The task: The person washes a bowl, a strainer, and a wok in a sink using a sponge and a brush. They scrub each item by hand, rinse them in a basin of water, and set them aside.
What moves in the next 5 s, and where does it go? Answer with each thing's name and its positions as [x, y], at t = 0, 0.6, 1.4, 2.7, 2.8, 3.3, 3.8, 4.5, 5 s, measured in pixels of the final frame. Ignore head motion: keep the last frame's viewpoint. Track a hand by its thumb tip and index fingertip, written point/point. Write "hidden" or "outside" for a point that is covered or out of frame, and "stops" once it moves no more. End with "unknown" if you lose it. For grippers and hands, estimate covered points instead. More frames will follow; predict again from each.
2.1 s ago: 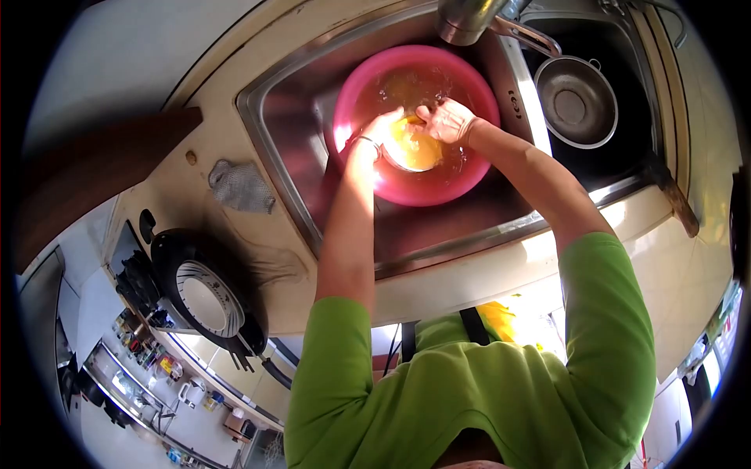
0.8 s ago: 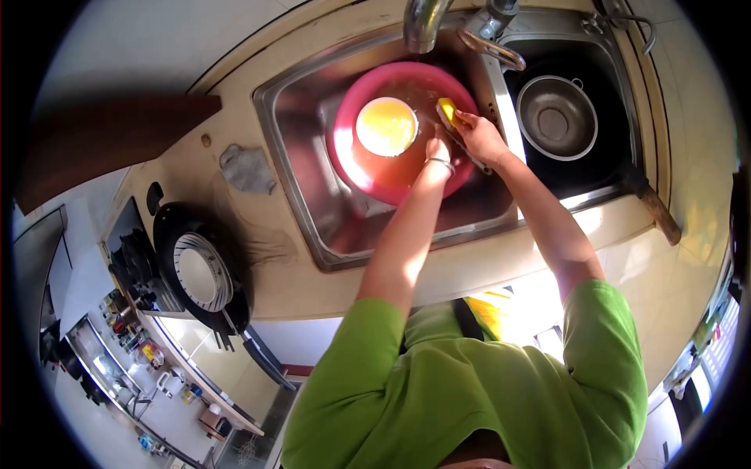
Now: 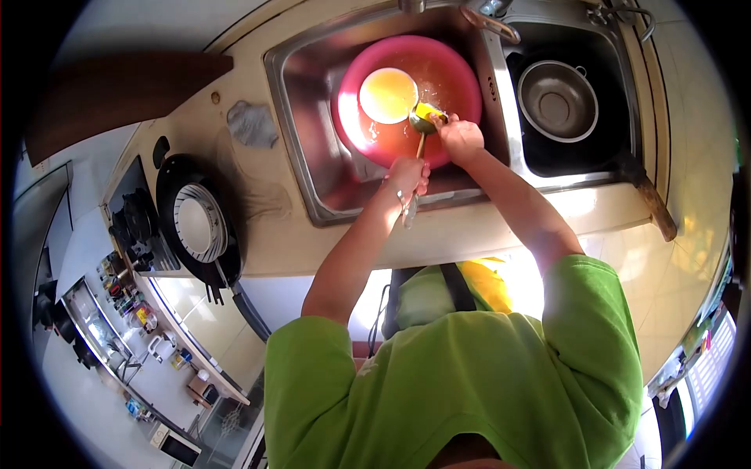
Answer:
white ceramic bowl: [388, 95] [388, 95] [385, 92] [415, 68] [418, 63] [428, 60] [431, 68] [417, 104] [331, 121]
metal ladle: [420, 150] [399, 137] [354, 153] [370, 107] [367, 108] [370, 117] [357, 121] [325, 145] [252, 173]
yellow dish brush: [432, 114] [436, 113] hidden [416, 121] stops
left hand: [423, 163]/[426, 166] [397, 162]/[396, 169] [358, 181]/[365, 178] [373, 141]/[363, 129] [369, 153]/[359, 138] [366, 175]/[357, 160] [355, 156]/[342, 135] [337, 185]/[348, 172] [279, 233]/[261, 205]
right hand: [441, 127]/[440, 125] [445, 117]/[452, 119] [407, 90]/[427, 88] [451, 84]/[446, 49] [457, 82]/[445, 40] [463, 66]/[444, 37] [464, 69]/[448, 43] [444, 117]/[415, 117] [367, 116]/[361, 106]

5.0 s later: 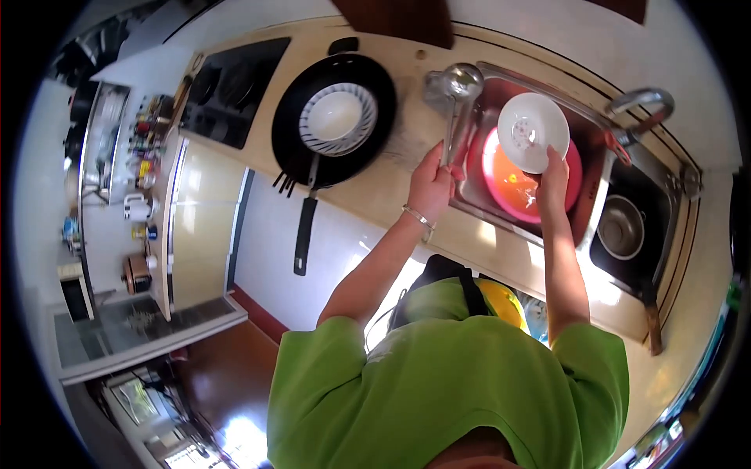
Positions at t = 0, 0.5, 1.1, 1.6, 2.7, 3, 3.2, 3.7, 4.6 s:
white ceramic bowl: [533, 132] [326, 106] [337, 114] stops
metal ladle: [453, 117] [272, 138] [291, 154] [292, 166] [295, 173] stops
yellow dish brush: [526, 185] [526, 185] [526, 185] [526, 185] [526, 185] [532, 176] [547, 151] [539, 164] [539, 181]
round metal strainer: [620, 227] [620, 227] [620, 227] [617, 226] [505, 159] [506, 156] [508, 162] [521, 173] [526, 170]
left hand: [447, 167]/[445, 141] [281, 160]/[283, 144] [293, 152]/[297, 151] [279, 148]/[270, 144] [493, 147]/[487, 122] [493, 144]/[489, 122] [496, 150]/[493, 129] [507, 154]/[508, 156] [507, 161]/[511, 148]
right hand: [550, 146]/[541, 140] [354, 85]/[357, 90] [404, 103]/[407, 91] [603, 247]/[603, 245] [551, 186]/[550, 181] [530, 184]/[534, 178] [550, 176]/[554, 171] [523, 181]/[534, 172] [543, 190]/[540, 193]

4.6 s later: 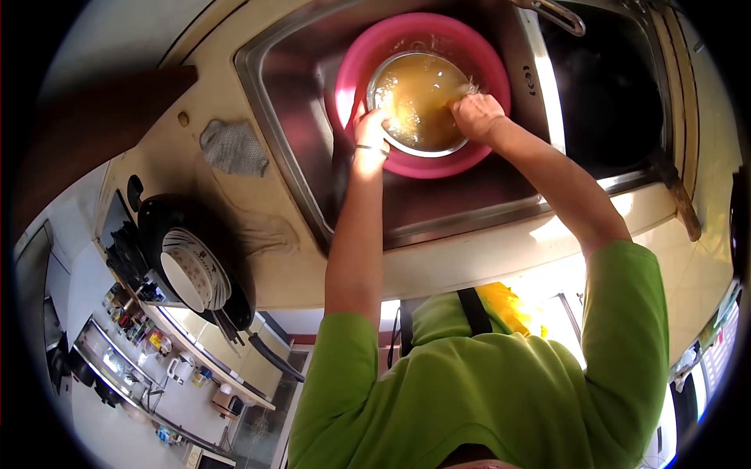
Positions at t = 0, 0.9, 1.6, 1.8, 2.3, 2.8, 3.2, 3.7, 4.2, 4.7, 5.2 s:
yellow dish brush: [447, 106] [404, 119] [407, 117] [446, 96] [433, 87] [427, 125] [381, 113] [386, 100] [391, 57] [381, 80] [393, 111]
round metal strainer: [420, 103] [432, 86] [420, 79] [421, 79] [423, 108] [416, 103] [418, 102] [422, 106] [433, 100] [415, 112] [409, 103]
left hand: [386, 114]/[379, 90] [388, 98]/[381, 70] [380, 95]/[362, 67] [378, 93]/[365, 64] [376, 115]/[371, 85] [372, 118]/[369, 90] [375, 119]/[366, 89] [378, 127]/[373, 89] [398, 126]/[385, 82] [368, 99]/[374, 72] [368, 84]/[369, 59]
right hand: [462, 112]/[460, 113] [410, 124]/[401, 127] [420, 130]/[410, 116] [459, 122]/[445, 100] [442, 108]/[435, 93] [450, 133]/[446, 132] [414, 120]/[402, 112] [411, 117]/[397, 94] [402, 81]/[395, 62] [400, 83]/[389, 75] [432, 119]/[410, 112]

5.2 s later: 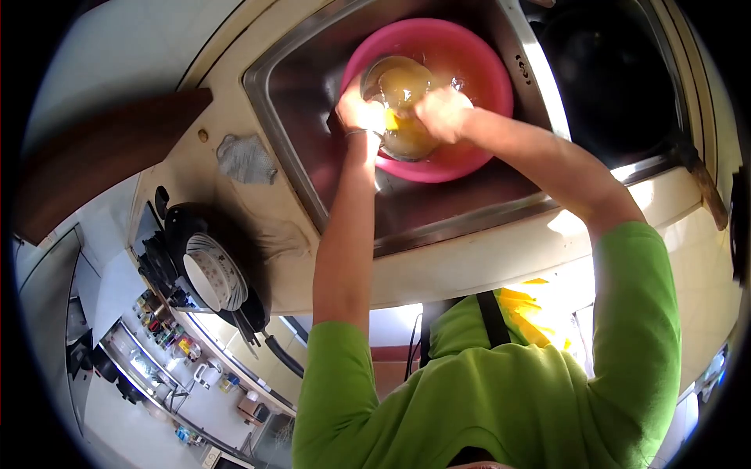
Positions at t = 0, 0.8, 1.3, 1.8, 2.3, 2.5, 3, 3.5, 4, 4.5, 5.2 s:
yellow dish brush: [395, 118] [413, 101] [433, 129] [421, 143] [407, 145] [439, 109] [437, 119] [484, 85] [422, 72] [407, 72] [422, 83]
round metal strainer: [402, 107] [406, 113] [408, 114] [415, 110] [415, 112] [415, 113] [411, 106] [406, 106] [419, 118] [418, 119] [395, 121]
left hand: [369, 94]/[367, 70] [364, 112]/[363, 88] [367, 113]/[366, 91] [365, 119]/[363, 100] [372, 122]/[368, 96] [373, 115]/[374, 89] [363, 107]/[361, 80] [445, 143]/[440, 143] [379, 110]/[399, 115] [376, 119]/[394, 128] [362, 127]/[372, 110]
right hand: [434, 122]/[414, 118] [414, 115]/[416, 102] [450, 143]/[447, 136] [436, 143]/[428, 135] [430, 148]/[422, 147] [458, 120]/[445, 117] [460, 129]/[451, 116] [510, 89]/[491, 97] [450, 90]/[436, 67] [439, 82]/[424, 64] [459, 109]/[441, 76]

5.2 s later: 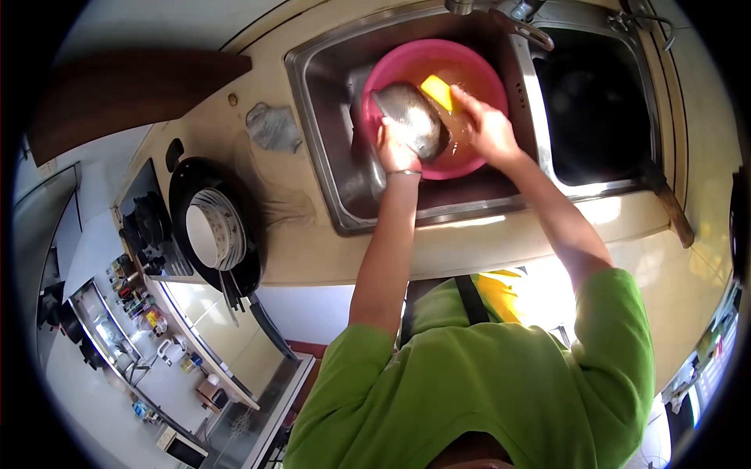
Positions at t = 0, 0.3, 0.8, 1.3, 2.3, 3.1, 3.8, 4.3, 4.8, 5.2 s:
yellow dish brush: [439, 93] [448, 79] [424, 93] [436, 103] [435, 82] [441, 71] [439, 76] [440, 88] [437, 102] [424, 110]
round metal strainer: [410, 120] [424, 118] [422, 125] [414, 127] [420, 121] [421, 118] [404, 126] [383, 114] [392, 128] [396, 130]
left hand: [381, 119]/[391, 107] [400, 115]/[409, 106] [403, 133]/[411, 121] [402, 118]/[401, 106] [438, 149]/[431, 125] [418, 141]/[417, 126] [357, 135]/[368, 144] [316, 130]/[336, 111] [336, 140]/[356, 128] [341, 139]/[360, 130]
right hand: [464, 118]/[455, 90] [463, 117]/[454, 91] [449, 114]/[441, 95] [454, 121]/[448, 100] [455, 100]/[449, 84] [458, 83]/[456, 72] [461, 93]/[454, 78] [458, 104]/[451, 86] [454, 124]/[452, 98] [446, 134]/[442, 108]

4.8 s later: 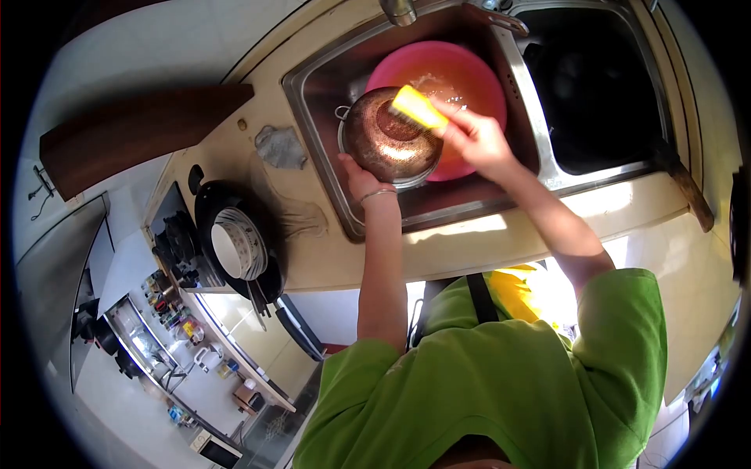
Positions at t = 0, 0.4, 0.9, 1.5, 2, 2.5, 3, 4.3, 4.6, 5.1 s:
yellow dish brush: [420, 109] [410, 118] [440, 107] [456, 84] [450, 79] [450, 87] [402, 79] [401, 90] [392, 139] [445, 121]
round metal strainer: [391, 136] [395, 137] [393, 140] [405, 122] [408, 126] [400, 124] [418, 139] [410, 133] [408, 126] [377, 117]
left hand: [338, 154]/[357, 139] [342, 153]/[362, 141] [344, 168]/[357, 149] [385, 141]/[388, 130] [394, 140]/[401, 129] [368, 141]/[383, 124] [350, 136]/[373, 122] [355, 127]/[375, 136] [349, 130]/[367, 127] [325, 145]/[348, 134]
right hand: [440, 128]/[435, 102] [434, 138]/[427, 113] [463, 116]/[455, 112] [475, 113]/[476, 94] [468, 99]/[465, 82] [465, 105]/[465, 86] [431, 87]/[416, 73] [431, 104]/[418, 85] [422, 156]/[411, 134] [461, 140]/[458, 119]

